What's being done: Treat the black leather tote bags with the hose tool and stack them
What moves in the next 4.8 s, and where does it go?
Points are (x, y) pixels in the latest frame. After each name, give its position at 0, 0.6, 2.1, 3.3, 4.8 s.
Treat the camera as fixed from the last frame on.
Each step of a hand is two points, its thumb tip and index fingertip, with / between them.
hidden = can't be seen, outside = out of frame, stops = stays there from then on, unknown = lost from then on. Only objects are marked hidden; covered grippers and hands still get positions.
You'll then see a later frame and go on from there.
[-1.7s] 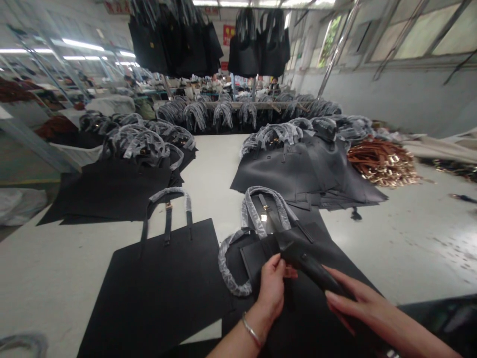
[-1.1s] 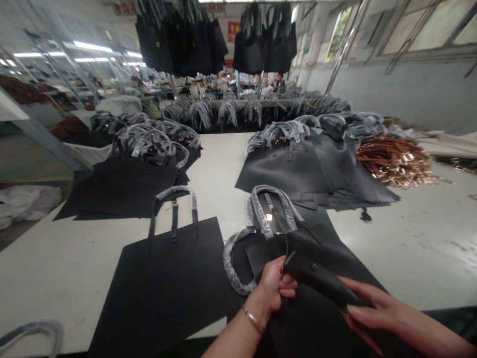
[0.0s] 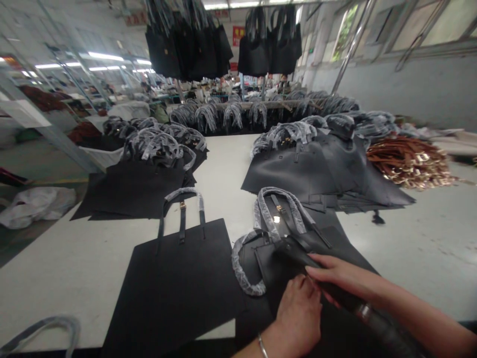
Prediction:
black hose tool with flat nozzle: (319, 272) (306, 257) (303, 260) (373, 260) hidden
black leather tote panel with wrapped handle: (324, 303) (324, 303) (305, 297) (320, 299) hidden
left hand: (320, 305)/(328, 288) (324, 304)/(323, 286) (275, 260)/(278, 252) (274, 263)/(267, 245) unknown
right hand: (302, 266)/(297, 268) (294, 256)/(295, 258) (306, 277)/(296, 252) (349, 244)/(356, 255) unknown

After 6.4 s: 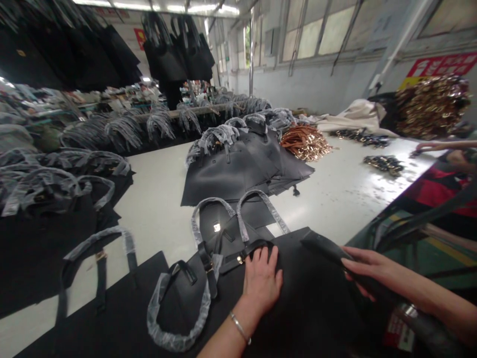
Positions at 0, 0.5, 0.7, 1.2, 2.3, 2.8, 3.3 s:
black hose tool with flat nozzle: (344, 262) (335, 248) (339, 230) (333, 225) (307, 263) (299, 282) (276, 244)
left hand: (280, 270)/(277, 247) (283, 265)/(277, 246) (284, 265)/(277, 246) (283, 265)/(277, 246) (282, 291)/(279, 275) (275, 312)/(276, 303) (273, 311)/(275, 311)
right hand: (338, 260)/(327, 251) (320, 233)/(324, 240) (327, 221)/(329, 224) (322, 217)/(326, 222) (300, 263)/(291, 255) (300, 288)/(286, 270) (272, 256)/(269, 236)

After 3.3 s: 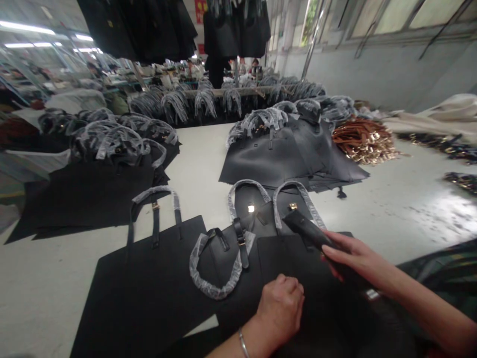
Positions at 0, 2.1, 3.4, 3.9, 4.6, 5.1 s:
black hose tool with flat nozzle: (320, 240) (323, 253) hidden hidden (303, 255) (314, 253)
black leather tote panel with wrapped handle: (238, 298) (267, 275) (260, 255) (267, 268) (280, 296) (281, 296)
left hand: (301, 299)/(303, 300) (246, 246)/(239, 242) (278, 250)/(280, 242) unknown
right hand: (319, 249)/(310, 230) (328, 266)/(324, 245) unknown

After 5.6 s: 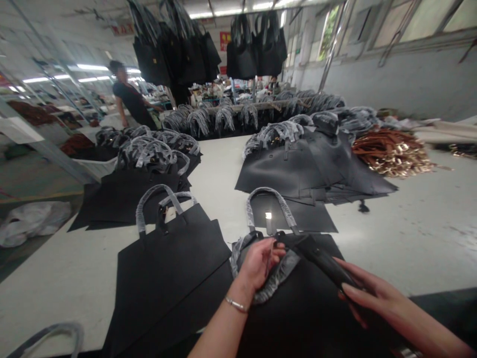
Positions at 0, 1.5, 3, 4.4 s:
black hose tool with flat nozzle: (334, 271) (336, 258) (356, 231) (304, 257)
right hand: (339, 280)/(329, 258) (326, 245)/(328, 252) (342, 224)/(341, 225) (299, 254)/(295, 247)

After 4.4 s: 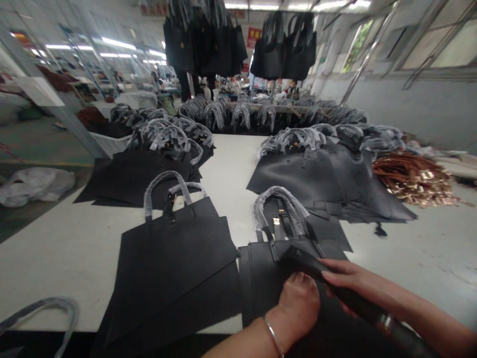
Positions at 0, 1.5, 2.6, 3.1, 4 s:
black hose tool with flat nozzle: (322, 273) (274, 252) (265, 241) (408, 275) outside
black leather tote panel with wrapped handle: (302, 303) (302, 303) (295, 294) (297, 292) (290, 279)
left hand: (315, 295)/(316, 291) (322, 297)/(316, 288) (297, 296)/(282, 265) (274, 256)/(270, 241) (346, 286)/(337, 258)
right hand: (320, 270)/(310, 261) (269, 247)/(269, 252) (255, 239)/(254, 234) (400, 273)/(383, 261) outside/(414, 339)

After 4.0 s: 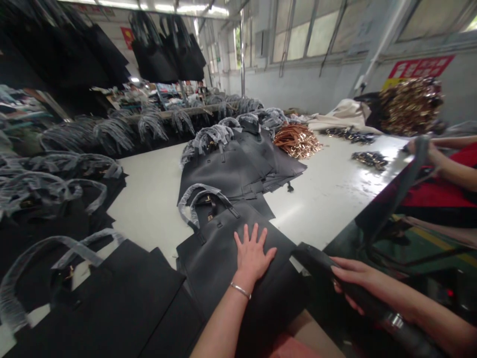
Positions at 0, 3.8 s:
black leather tote panel with wrapped handle: (238, 273) (219, 238)
left hand: (277, 248)/(267, 229) (177, 203)/(191, 215)

